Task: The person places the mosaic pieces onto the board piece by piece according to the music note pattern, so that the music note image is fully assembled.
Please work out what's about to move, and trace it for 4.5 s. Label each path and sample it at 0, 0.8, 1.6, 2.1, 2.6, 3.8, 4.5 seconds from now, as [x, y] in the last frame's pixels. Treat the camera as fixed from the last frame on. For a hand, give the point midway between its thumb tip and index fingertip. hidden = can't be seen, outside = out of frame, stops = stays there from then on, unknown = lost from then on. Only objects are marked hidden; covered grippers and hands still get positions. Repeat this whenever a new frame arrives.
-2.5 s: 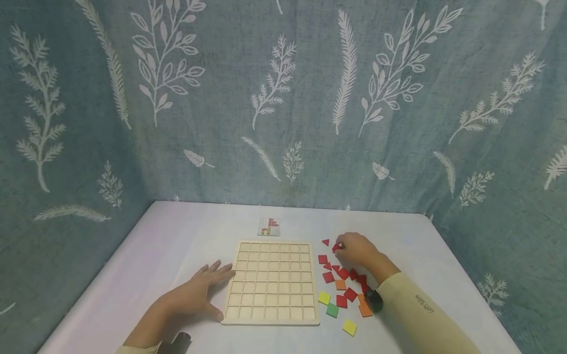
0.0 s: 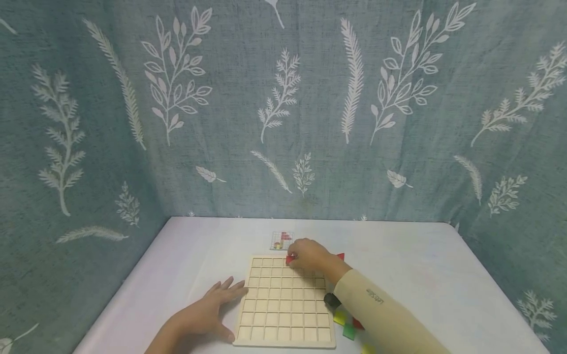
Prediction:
red triangle tile: [341, 256] [341, 256] hidden hidden [340, 254] [332, 251] [310, 255]
right hand: [282, 261] [279, 263] [286, 256] [320, 252] [331, 256] [321, 256] [299, 259]

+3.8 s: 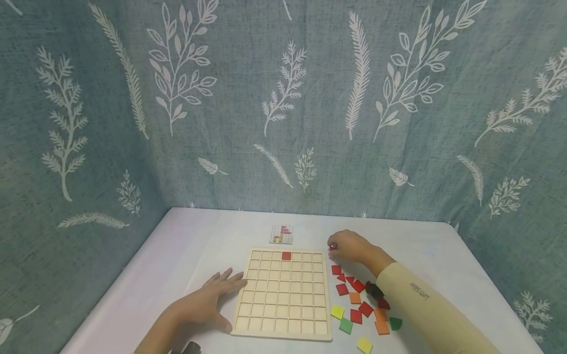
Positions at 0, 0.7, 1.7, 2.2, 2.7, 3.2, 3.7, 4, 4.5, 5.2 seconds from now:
red triangle tile: [332, 247] [310, 250] [298, 254] stops
red square tile: [337, 269] [337, 269] [337, 269] [337, 269] [337, 269] [337, 269] [337, 269] [337, 269] [336, 267] [322, 261]
right hand: [321, 252] [298, 254] [288, 256] [287, 256] [287, 255] [293, 252] [315, 260] [323, 266] [326, 273] [313, 266]

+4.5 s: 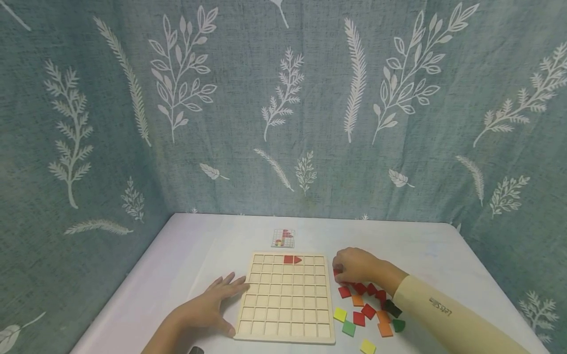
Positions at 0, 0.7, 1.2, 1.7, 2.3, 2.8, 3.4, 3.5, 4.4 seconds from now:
red square tile: [338, 269] [324, 263] [304, 262] [288, 264] [286, 266] stops
right hand: [327, 275] [314, 268] [296, 267] [282, 269] [280, 271] [281, 272] [284, 270] [286, 268] [317, 273]

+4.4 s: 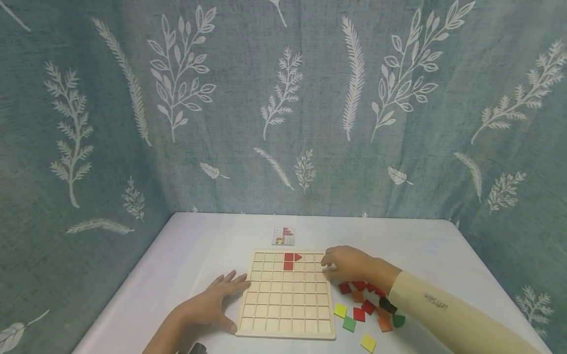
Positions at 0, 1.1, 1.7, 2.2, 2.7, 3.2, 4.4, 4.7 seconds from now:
red square tile: [360, 285] [360, 283] [358, 280] [340, 272] [318, 267] [304, 265] [298, 265] [298, 266]
right hand: [317, 270] [350, 288] [348, 285] [330, 276] [308, 268] [296, 266] [290, 269] [290, 270]

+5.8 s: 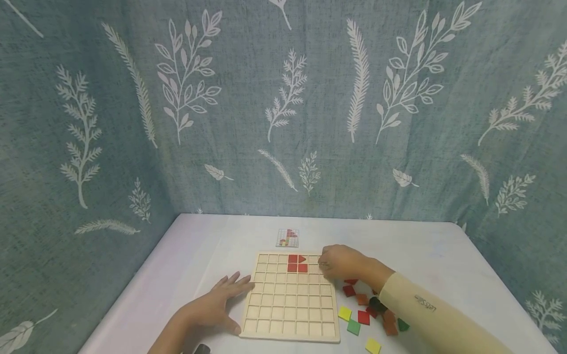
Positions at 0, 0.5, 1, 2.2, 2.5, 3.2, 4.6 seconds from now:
red triangle tile: [347, 281] [347, 281] [347, 281] [340, 273] [331, 269] [313, 269] [310, 267]
right hand: [314, 271] [338, 273] [345, 281] [333, 274] [322, 269] [307, 268] [299, 264]

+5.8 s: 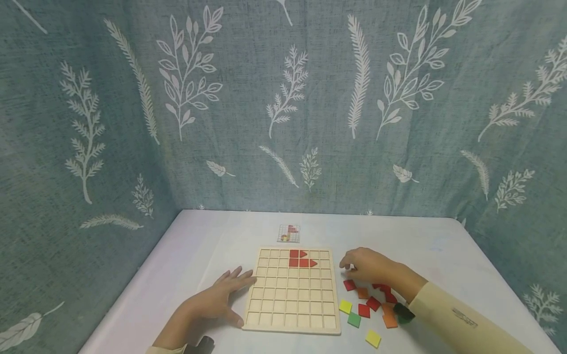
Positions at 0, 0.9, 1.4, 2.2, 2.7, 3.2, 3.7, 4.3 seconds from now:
red square tile: [349, 285] [347, 283] [341, 276] [314, 273] [301, 271] [295, 271] stops
right hand: [334, 272] [338, 286] [330, 278] [305, 274] [295, 274] [287, 274] stops

